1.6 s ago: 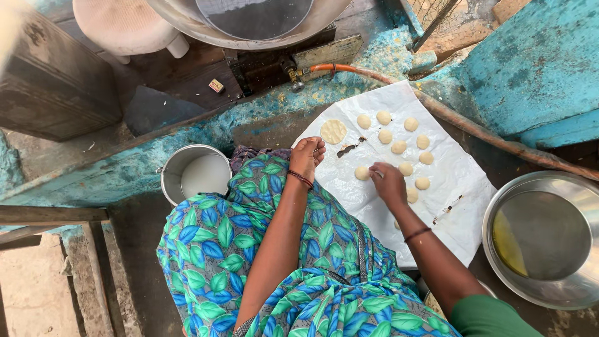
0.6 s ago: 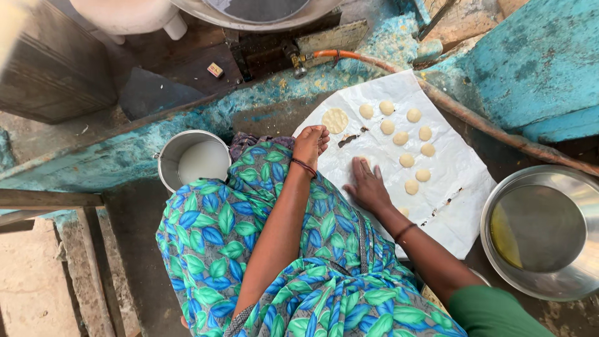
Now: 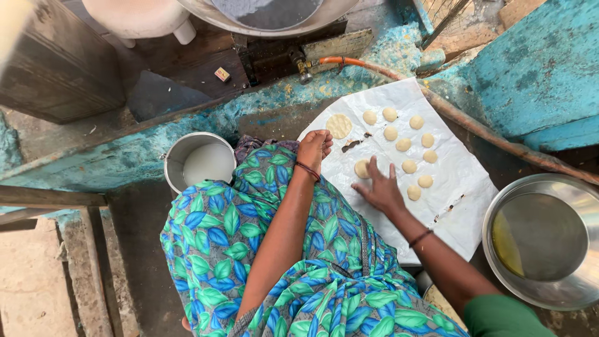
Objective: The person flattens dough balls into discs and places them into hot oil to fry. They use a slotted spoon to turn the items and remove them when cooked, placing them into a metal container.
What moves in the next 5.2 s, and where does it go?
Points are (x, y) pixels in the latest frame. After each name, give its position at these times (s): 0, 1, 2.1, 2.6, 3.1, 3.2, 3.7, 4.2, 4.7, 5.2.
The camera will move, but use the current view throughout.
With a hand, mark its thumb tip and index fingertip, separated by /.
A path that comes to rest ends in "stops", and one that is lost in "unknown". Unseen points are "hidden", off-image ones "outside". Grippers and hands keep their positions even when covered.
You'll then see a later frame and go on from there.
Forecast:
small dough piece: (414, 192) (414, 192) (414, 192) (414, 192) (414, 192) (414, 192) (393, 197) (406, 200) (403, 196) (402, 195)
right hand: (350, 194)/(369, 163) (344, 182)/(364, 153) (468, 194)/(511, 189) (389, 198)/(396, 185) (402, 196)/(418, 182) (385, 207)/(403, 185) (389, 194)/(395, 184) (384, 205)/(406, 178) (379, 217)/(403, 185) (374, 213)/(396, 183)

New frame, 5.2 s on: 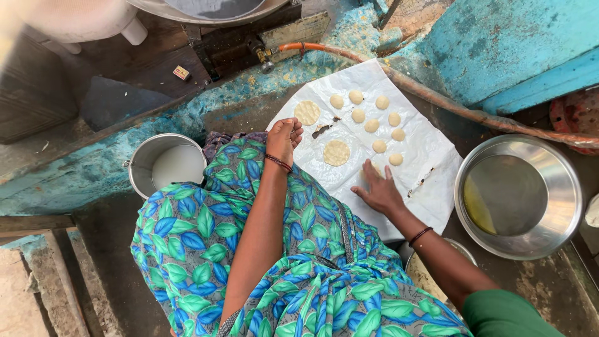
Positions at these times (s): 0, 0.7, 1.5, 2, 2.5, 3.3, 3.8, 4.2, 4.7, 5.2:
small dough piece: (396, 158) (396, 158) (397, 153) (410, 157) (406, 159) (411, 158) (404, 157) (406, 159) (408, 161) (404, 164)
right hand: (350, 195)/(368, 163) (362, 189)/(382, 158) (390, 159)/(400, 146) (409, 162)/(413, 145) (391, 171)/(418, 148) (385, 171)/(408, 145) (390, 168)/(418, 145) (394, 178)/(421, 153) (385, 185)/(405, 158) (412, 156)/(414, 152)

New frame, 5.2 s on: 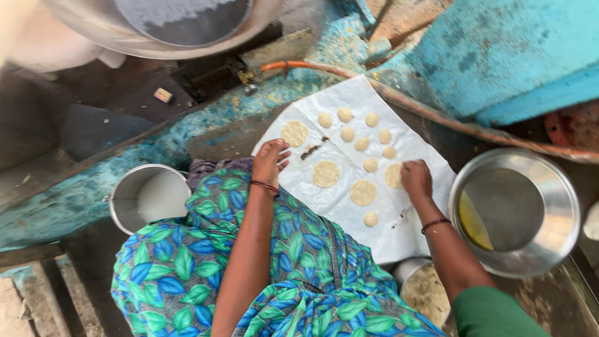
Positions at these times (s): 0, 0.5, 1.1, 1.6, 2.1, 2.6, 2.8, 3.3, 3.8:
flat dough disc: (294, 133) (294, 133) (294, 133) (294, 133) (300, 149) (301, 128) (273, 39) (189, 3) (174, 16)
small dough piece: (396, 175) (397, 189) (235, 2) (194, 44) stops
left hand: (279, 143)/(282, 143) (289, 138)/(290, 142) (290, 135)/(295, 140) (290, 132)/(293, 142) (282, 134)/(286, 144) (278, 134)/(283, 141) (284, 134)/(288, 141) (289, 137)/(292, 142) (282, 140)/(285, 144)
right hand: (403, 167)/(405, 163) (391, 180)/(395, 178) outside (291, 102)/(292, 101) (307, 140)/(307, 138) (301, 117)/(302, 122) (278, 26)/(282, 33) outside (339, 162)/(342, 156)

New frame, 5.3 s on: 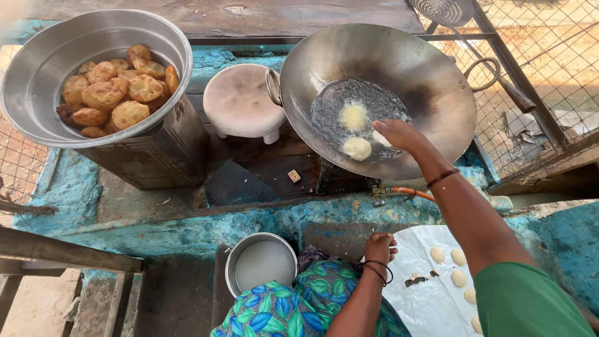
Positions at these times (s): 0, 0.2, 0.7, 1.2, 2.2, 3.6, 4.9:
small dough piece: outside outside outside outside (420, 109) (373, 106) (373, 106)
long metal slotted spoon: (460, 36) (460, 36) (460, 36) (460, 36) (460, 36) (488, 11) (391, 141)
left hand: (390, 236)/(390, 236) (387, 237)/(387, 237) (389, 244)/(389, 244) (388, 242)/(390, 244) (399, 240)/(400, 242) (397, 231)/(396, 237) (394, 247)/(398, 250)
right hand: (377, 122)/(383, 132) (435, 171)/(431, 169) outside outside/(481, 336) (420, 97)/(423, 108) (553, 71)/(542, 82) (468, 280)/(470, 282)

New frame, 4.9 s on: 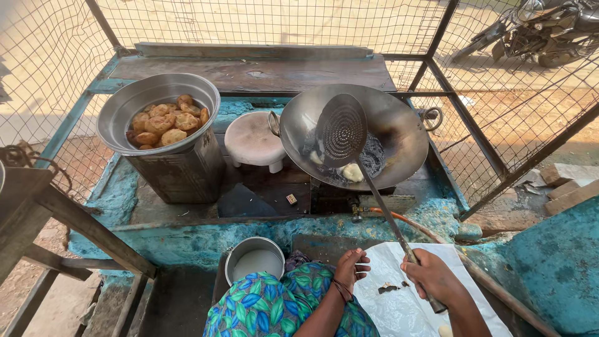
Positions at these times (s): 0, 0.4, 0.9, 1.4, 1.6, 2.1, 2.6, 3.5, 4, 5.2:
flat dough disc: (316, 156) (316, 156) (316, 156) (316, 156) (316, 156) (316, 156) (316, 156) (316, 156) (316, 156) (336, 131)
small dough piece: (342, 156) (342, 156) (342, 156) (342, 156) (342, 156) (342, 156) (342, 156) (342, 156) (342, 156) (328, 122)
small dough piece: (342, 134) (342, 134) (342, 134) (342, 134) (342, 134) (342, 134) (370, 144) (328, 149) stops
small dough piece: (353, 172) (353, 172) (353, 172) (353, 172) (353, 172) (353, 172) (353, 172) (353, 172) (353, 172) (312, 137)
long metal slotted spoon: (357, 161) (398, 155) (384, 170) (373, 140) (364, 152) (398, 144) (410, 158) (397, 142) (383, 149) (359, 160)
right hand: (403, 263)/(408, 268) (438, 271)/(445, 273) (434, 273)/(440, 277) (416, 259)/(420, 259) (411, 262)/(416, 263) (422, 250)/(428, 254) (436, 262)/(441, 266) (420, 245)/(424, 249) (421, 259)/(425, 262) (401, 241)/(399, 243)

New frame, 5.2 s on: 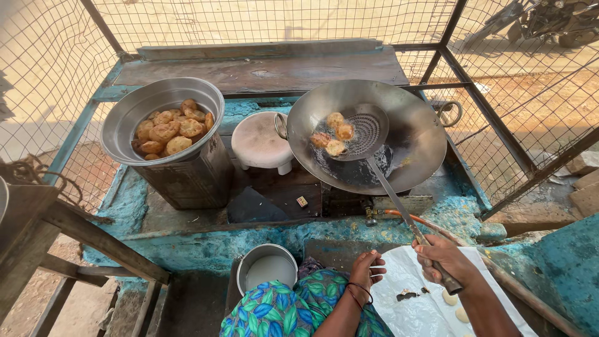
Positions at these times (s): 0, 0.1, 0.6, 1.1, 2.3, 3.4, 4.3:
flat dough disc: (344, 132) (339, 131) (330, 144) (330, 160) (304, 143) (279, 91) hidden
small dough piece: (335, 121) (327, 119) (314, 132) (315, 146) (295, 132) (273, 73) hidden
small dough piece: (335, 147) (328, 146) (323, 150) (324, 154) (321, 149) (309, 102) hidden
small dough piece: (320, 139) (314, 140) (313, 152) (316, 169) (292, 154) (258, 92) hidden
long metal slotted spoon: (370, 159) (362, 158) (357, 159) (358, 165) (350, 156) (351, 124) hidden
left hand: (374, 251)/(378, 257) (373, 251)/(378, 256) (370, 249)/(376, 255) (368, 252)/(375, 258) (357, 239)/(370, 248) (362, 235)/(376, 246) (374, 234)/(389, 247)
right hand: (419, 246)/(416, 248) (412, 250)/(409, 251) (401, 260)/(398, 255) (404, 272)/(409, 270) (404, 267)/(412, 246) (404, 240)/(400, 229) unknown

